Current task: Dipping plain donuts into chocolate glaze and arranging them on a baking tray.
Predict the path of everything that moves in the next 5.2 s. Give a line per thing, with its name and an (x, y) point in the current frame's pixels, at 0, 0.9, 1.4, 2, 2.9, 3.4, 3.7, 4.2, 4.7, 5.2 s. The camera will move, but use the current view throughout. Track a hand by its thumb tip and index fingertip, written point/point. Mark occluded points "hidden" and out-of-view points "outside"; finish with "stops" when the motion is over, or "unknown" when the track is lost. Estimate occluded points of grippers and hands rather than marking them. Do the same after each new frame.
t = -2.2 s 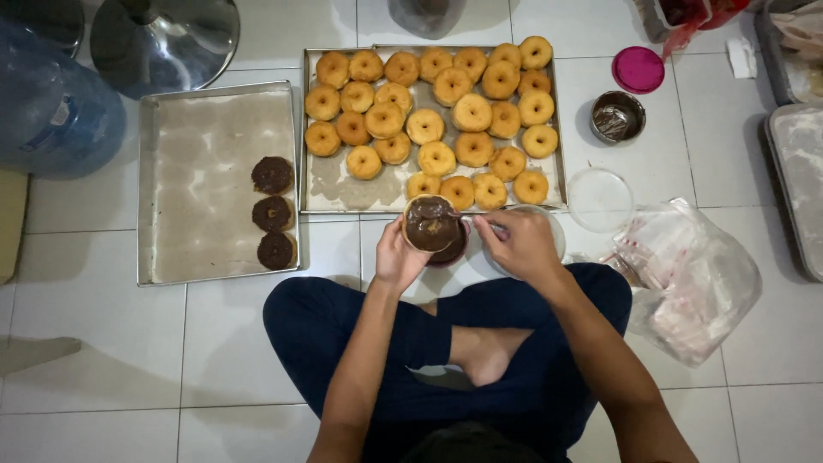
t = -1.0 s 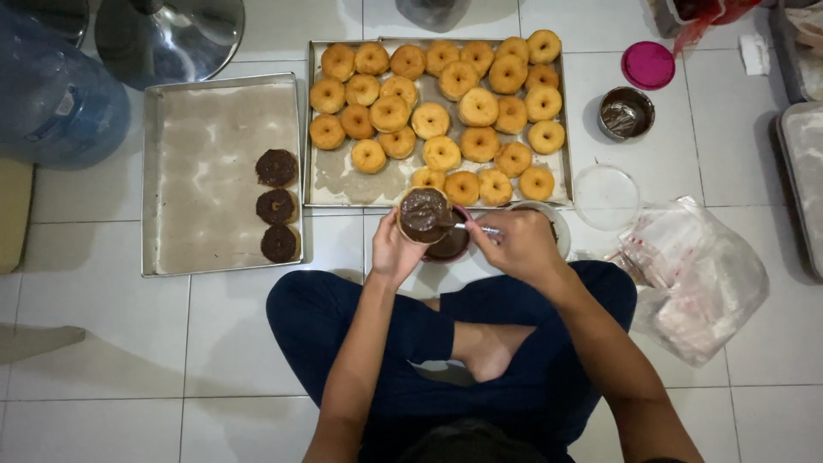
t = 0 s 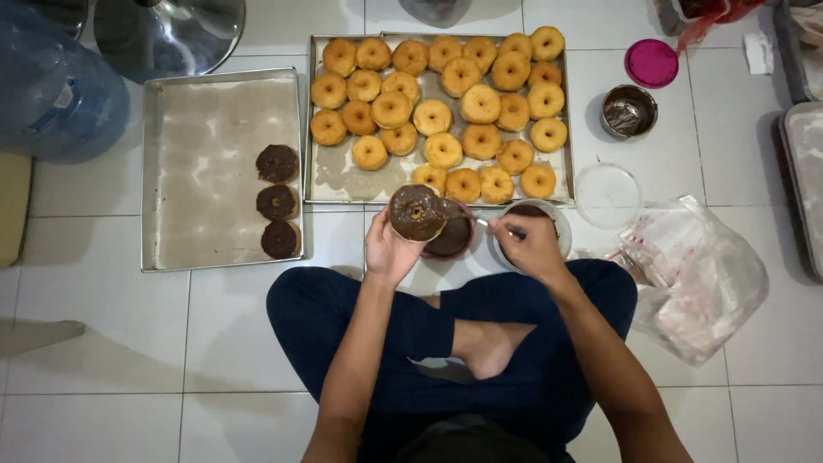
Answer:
chocolate-glazed donut: (417, 212) (426, 220) (425, 219) (426, 220) (415, 215) (447, 224) (463, 230) (565, 246) (537, 234) (529, 233)
metal spoon: (478, 220) (476, 212) (468, 226) (483, 215) (463, 247) (467, 245) (469, 243) (474, 241) stops
left hand: (388, 205)/(412, 192) (396, 209)/(422, 200) (401, 212)/(423, 199) (399, 213)/(419, 197) (386, 217)/(408, 200) (419, 223)/(434, 201) (430, 231)/(440, 209) (519, 252)/(537, 238) (499, 254)/(506, 244) (494, 250)/(496, 237)
right hand: (490, 221)/(489, 232) (490, 218)/(487, 227) (480, 224)/(481, 233) (498, 216)/(499, 222) (470, 252)/(471, 250) (460, 265)/(482, 211) (457, 259)/(484, 203) (567, 269)/(590, 228) (530, 250)/(547, 213) (526, 256)/(532, 233)

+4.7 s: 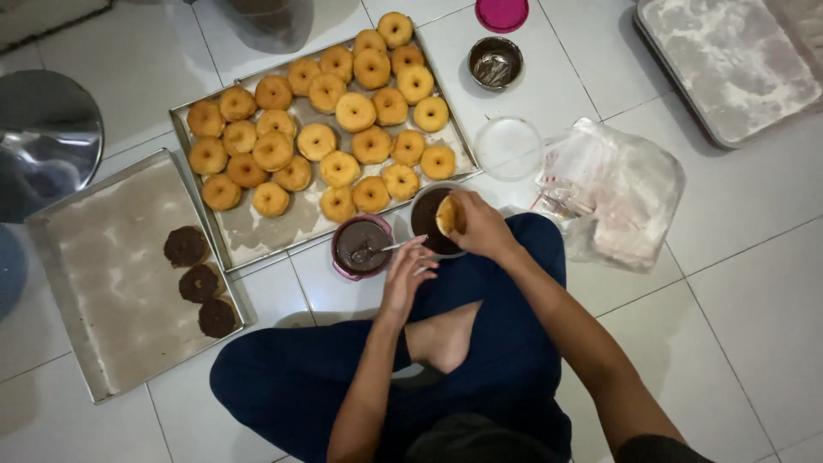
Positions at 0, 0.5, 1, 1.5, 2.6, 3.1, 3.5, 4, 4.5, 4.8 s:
left hand: (414, 252)/(421, 238) (408, 250)/(407, 236) (400, 256)/(401, 243) (392, 255)/(393, 243) (380, 254)/(386, 244) (377, 252)/(384, 244) (374, 253)/(384, 244) (370, 255)/(382, 246) (363, 254)/(379, 246) (362, 253)/(378, 246)
right hand: (448, 234)/(450, 192) (445, 241)/(443, 216) (439, 246)/(434, 207) (443, 239)/(435, 211) (445, 233)/(445, 216) (486, 198)/(464, 208) (482, 218)/(461, 210) (454, 243)/(445, 219) stops

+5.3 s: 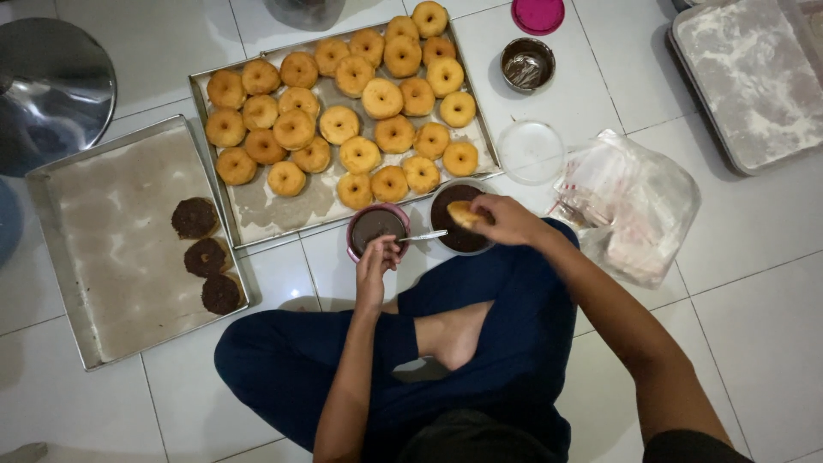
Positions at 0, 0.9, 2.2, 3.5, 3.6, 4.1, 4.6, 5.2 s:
chocolate-glazed donut: (467, 215) (475, 212) (460, 214) (486, 207) (466, 201) (244, 188) (136, 177) (171, 177)
left hand: (378, 244)/(394, 237) (377, 243)/(394, 237) (373, 245)/(390, 238) (371, 252)/(388, 244) (364, 258)/(380, 248) (303, 279)/(316, 265) (270, 281)/(296, 260) (349, 270)/(365, 258)
right hand: (470, 227)/(471, 213) (477, 218)/(481, 209) (461, 236)/(465, 215) (512, 209)/(494, 199) (493, 201)/(476, 192) (279, 183)/(261, 174) (166, 167)/(156, 159) (193, 146)/(181, 159)

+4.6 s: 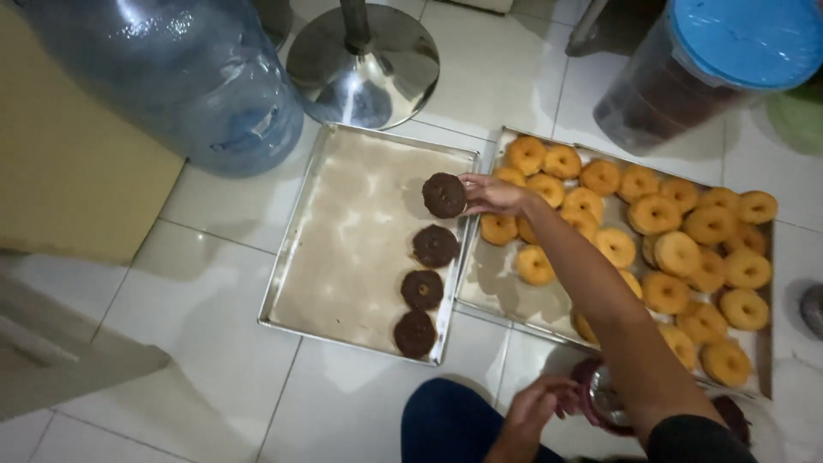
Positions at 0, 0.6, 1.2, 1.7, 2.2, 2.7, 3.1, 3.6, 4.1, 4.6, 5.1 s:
metal spoon: (642, 412) (642, 412) (642, 412) (642, 412) (642, 412) (630, 411) (647, 426) (644, 424) (654, 427) (654, 406) (644, 392)
plain pale yellow donut: (535, 265) (535, 265) (535, 265) (535, 265) (535, 265) (535, 265) (535, 265) (536, 261) (523, 269) (524, 282) (528, 291)
left hand: (553, 397)/(575, 385) (560, 399)/(576, 395) (540, 391)/(572, 388) (534, 378)/(564, 374) (551, 374)/(567, 370) (561, 359)/(561, 351) (547, 303)/(530, 282) (553, 284)/(523, 246) (536, 284)/(511, 247) (536, 303)/(514, 259) (537, 294)/(514, 259)
right hand: (462, 198)/(450, 182) (467, 183)/(445, 185) (464, 188)/(452, 190) (509, 189)/(494, 174) (678, 362)/(671, 334) (661, 432)/(661, 408) (675, 449)/(669, 433) (664, 444)/(657, 427) (660, 440)/(656, 426) (677, 415)/(683, 397) (672, 398)/(670, 380)

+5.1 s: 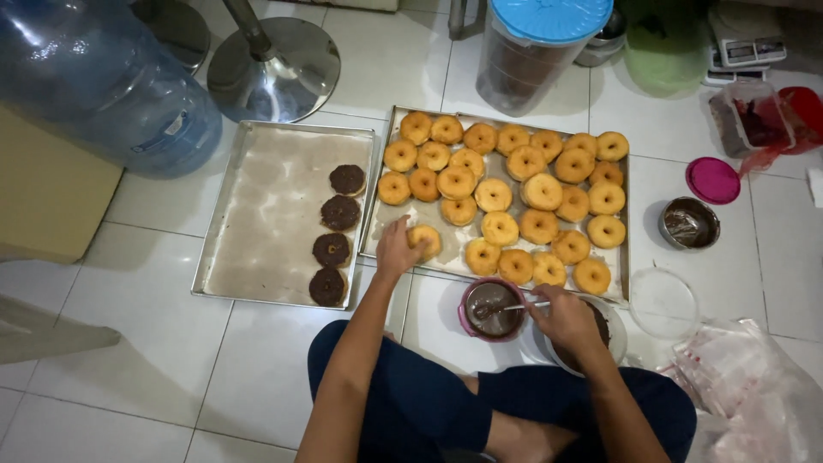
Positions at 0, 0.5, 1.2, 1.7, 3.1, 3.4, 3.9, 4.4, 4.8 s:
metal spoon: (512, 307) (512, 306) (513, 308) (509, 320) (532, 321) (533, 322) (533, 323) (531, 323) (525, 320)
plain golden donut: (393, 188) (395, 187) (400, 199) (424, 252) (468, 291) (479, 305) (469, 297) (450, 304) (442, 307)
left hand: (428, 242)/(409, 216) (404, 207)/(391, 176) (407, 215)/(398, 178) (410, 239)/(428, 232) (470, 307)/(475, 292) (478, 313)/(489, 314) (463, 306)/(458, 273) (434, 288)/(465, 288) (421, 285)/(447, 285)
right hand: (529, 306)/(532, 295) (529, 302)/(534, 291) (526, 309)/(532, 298) (526, 327)/(523, 322) (553, 333)/(550, 328) (555, 336)/(551, 330) (554, 337)/(551, 331) (553, 334)/(549, 330) (540, 331)/(538, 327)

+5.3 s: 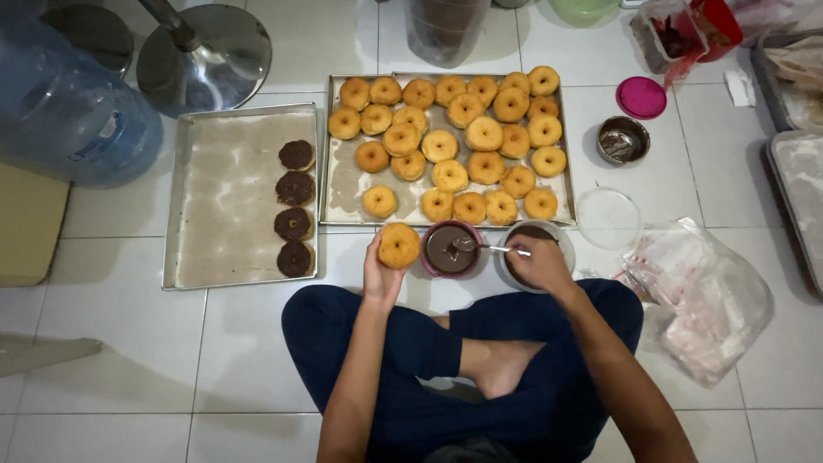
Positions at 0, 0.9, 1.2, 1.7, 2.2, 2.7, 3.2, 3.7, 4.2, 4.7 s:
metal spoon: (492, 248) (502, 236) (501, 235) (484, 241) (481, 244) (487, 235) (486, 249) (481, 243) (468, 247) (470, 248)
plain golden donut: (397, 244) (413, 234) (421, 231) (436, 231) (433, 234) (439, 240) (428, 234) stops
left hand: (378, 234)/(388, 224) (393, 221)/(405, 216) (401, 218)/(413, 214) (417, 216)/(433, 212) (414, 221)/(432, 215) (420, 225)/(439, 220) (408, 222)/(429, 214) stops
right hand: (508, 251)/(507, 247) (525, 242)/(518, 237) (526, 240)/(520, 236) (505, 249)/(501, 242) (505, 253)/(501, 244) (506, 243)/(503, 237) (505, 255)/(503, 250) (506, 248)/(502, 243) (489, 255)/(488, 250) (494, 257)/(492, 250)

